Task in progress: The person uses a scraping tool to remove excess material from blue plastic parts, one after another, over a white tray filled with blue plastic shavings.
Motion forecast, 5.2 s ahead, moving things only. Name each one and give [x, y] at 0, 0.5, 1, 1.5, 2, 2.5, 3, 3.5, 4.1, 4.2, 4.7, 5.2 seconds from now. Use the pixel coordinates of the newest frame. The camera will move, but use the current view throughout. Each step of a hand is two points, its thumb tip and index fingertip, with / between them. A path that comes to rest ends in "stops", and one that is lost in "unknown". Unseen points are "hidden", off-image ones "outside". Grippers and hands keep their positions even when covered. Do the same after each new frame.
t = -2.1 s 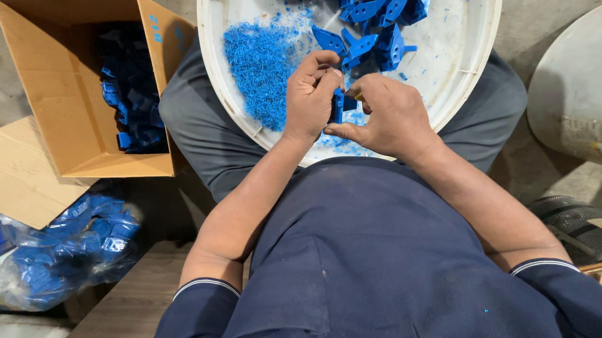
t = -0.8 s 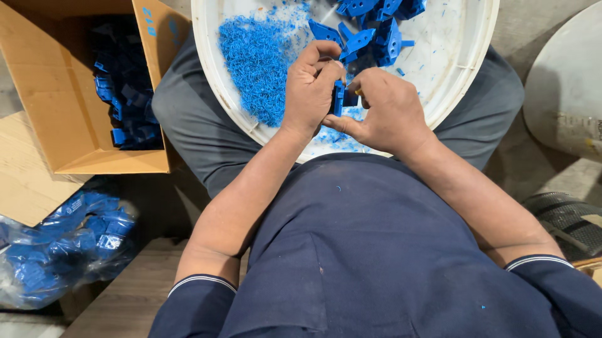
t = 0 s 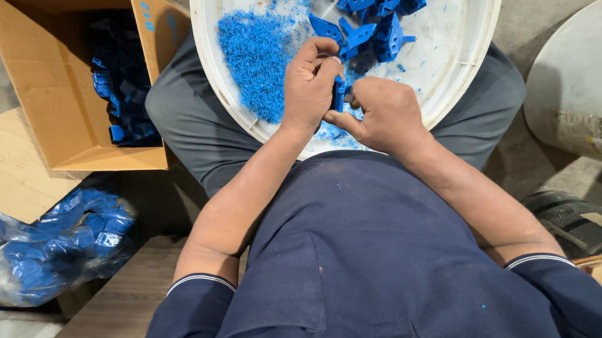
blue plastic part: [339, 94] [339, 92] [339, 86] [339, 90] [340, 94] [341, 92] [345, 92] [344, 73] [348, 78] [348, 78] [333, 75] [334, 80]
yellow-handled scraping tool: [354, 97] [353, 99] [366, 93] [368, 77] [362, 85] [357, 91] [360, 91] [374, 84] [367, 85] [366, 88] [370, 88] [375, 89]
left hand: [337, 61]/[339, 50] [335, 59]/[338, 49] [324, 52]/[334, 54] [330, 58]/[344, 65] [334, 58]/[342, 72] [338, 58]/[341, 77] [342, 57]/[340, 82] [333, 63]/[338, 64] [344, 82]/[342, 77] [344, 81]/[343, 76] [338, 46]/[337, 54] [335, 42]/[331, 62]
right hand: [325, 120]/[358, 106] [323, 119]/[361, 110] [341, 105]/[359, 97] [336, 115]/[363, 80] [332, 127]/[365, 89] [329, 124]/[363, 98] [332, 125]/[366, 101] [345, 102]/[368, 96] [339, 94]/[373, 97] [339, 93]/[369, 98] [362, 88]/[363, 93] [351, 86]/[351, 85]

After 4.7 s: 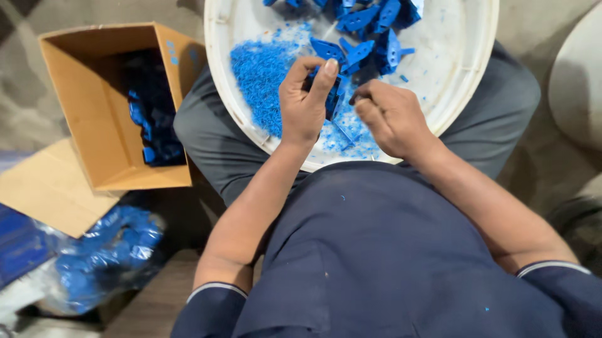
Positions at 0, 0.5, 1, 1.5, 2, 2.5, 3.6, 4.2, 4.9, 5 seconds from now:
yellow-handled scraping tool: [365, 102] [368, 103] [368, 96] [385, 93] [365, 96] [371, 110] [356, 96] [349, 104] [351, 95] [351, 95]
right hand: [356, 102]/[360, 107] [345, 101]/[346, 100] [343, 103]/[347, 101] [341, 103]/[348, 93] [346, 105]/[350, 85] [345, 116]/[355, 105] [331, 132]/[354, 98] [328, 131]/[351, 107] [327, 134]/[355, 98] [327, 132]/[355, 99]

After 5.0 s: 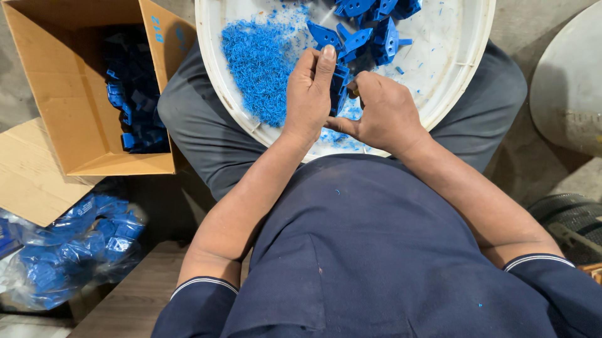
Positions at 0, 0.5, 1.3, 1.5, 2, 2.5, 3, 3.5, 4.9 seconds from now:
blue plastic part: [338, 88] [339, 78] [344, 72] [347, 71] [344, 65] stops
yellow-handled scraping tool: [352, 90] [352, 88] [358, 85] [359, 87] [355, 83] [366, 74] [362, 79] [362, 79] [368, 76]
left hand: [328, 51]/[332, 73] [328, 39]/[330, 63] [346, 40]/[343, 55] [345, 38]/[344, 56] [343, 28]/[346, 43] [339, 29]/[341, 45] [342, 27]/[343, 42] [342, 28]/[342, 43] [329, 27]/[337, 35]
right hand: [326, 126]/[356, 94] [324, 115]/[354, 94] [330, 107]/[360, 88] [328, 106]/[363, 90] [325, 102]/[365, 93] [330, 105]/[368, 79] [328, 107]/[367, 84] [323, 103]/[363, 83] [331, 94]/[363, 76]

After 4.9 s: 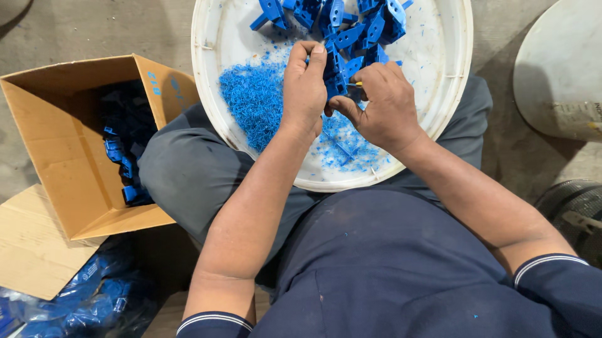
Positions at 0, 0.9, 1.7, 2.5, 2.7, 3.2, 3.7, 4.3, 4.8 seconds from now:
yellow-handled scraping tool: [360, 84] [352, 98] [357, 91] hidden hidden hidden [404, 75] [374, 106] [388, 87]
left hand: [318, 46]/[325, 53] [322, 47]/[327, 54] [322, 46]/[317, 55] [325, 46]/[327, 59] [330, 46]/[331, 58] [327, 46]/[327, 57] [342, 49]/[338, 61] [338, 50]/[332, 58] [336, 47]/[334, 57]
right hand: [328, 105]/[355, 85] [326, 110]/[359, 110] [333, 96]/[354, 104] [369, 57]/[375, 64] [356, 60]/[368, 63] [347, 113]/[359, 112] [354, 90]/[375, 78] [352, 101]/[361, 104] [359, 88]/[380, 84]

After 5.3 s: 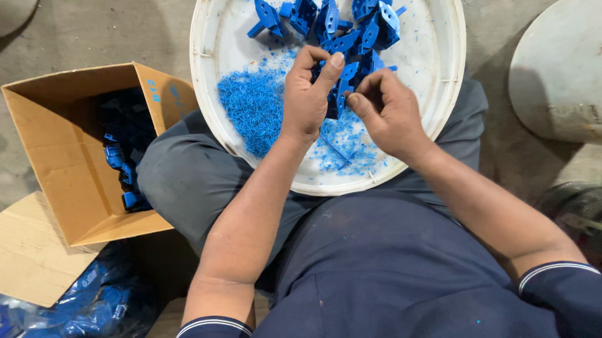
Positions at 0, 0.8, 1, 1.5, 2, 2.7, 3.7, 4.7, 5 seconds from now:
blue plastic part: [339, 91] [331, 87] [330, 81] [340, 84] [344, 88] [343, 89] [313, 97] [263, 107] [339, 52]
yellow-handled scraping tool: [371, 98] [366, 118] [362, 126] [375, 89] [366, 95] [362, 110] hidden hidden hidden
left hand: [340, 57]/[336, 65] [319, 49]/[323, 59] [317, 46]/[322, 58] [321, 51]/[329, 56] [318, 52]/[335, 68] [325, 50]/[332, 75] [301, 80]/[291, 76] [263, 74]/[259, 70] [342, 18]/[337, 22]
right hand: [348, 98]/[363, 94] [343, 145]/[342, 86] [339, 149]/[334, 100] [342, 115]/[358, 71] [336, 120]/[362, 93] [338, 120]/[367, 121] [317, 104]/[305, 97] [305, 103]/[306, 108] [365, 78]/[363, 91]

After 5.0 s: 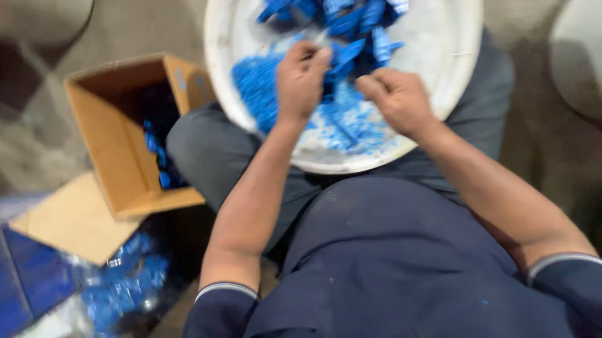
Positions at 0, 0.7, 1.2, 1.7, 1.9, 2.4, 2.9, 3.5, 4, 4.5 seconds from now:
blue plastic part: [334, 75] [325, 130] [320, 135] [323, 136] [330, 122] [341, 124] stops
yellow-handled scraping tool: hidden [382, 96] [504, 35] [494, 70] [552, 70] [354, 118] [354, 116] [357, 121] [358, 130] [355, 128]
left hand: [328, 47]/[326, 51] [307, 100]/[309, 104] [306, 101]/[307, 105] [313, 100]/[312, 103] [316, 100]/[315, 101] [325, 100]/[324, 96] [327, 102]/[325, 95] [328, 101]/[327, 98] stops
right hand: [367, 88]/[371, 99] [389, 92]/[370, 86] [458, 43]/[467, 43] [466, 61]/[474, 59] [507, 44]/[514, 45] [336, 169]/[345, 117] [334, 165]/[355, 117] [336, 161]/[365, 124] [337, 156]/[372, 134] [335, 158]/[372, 134]

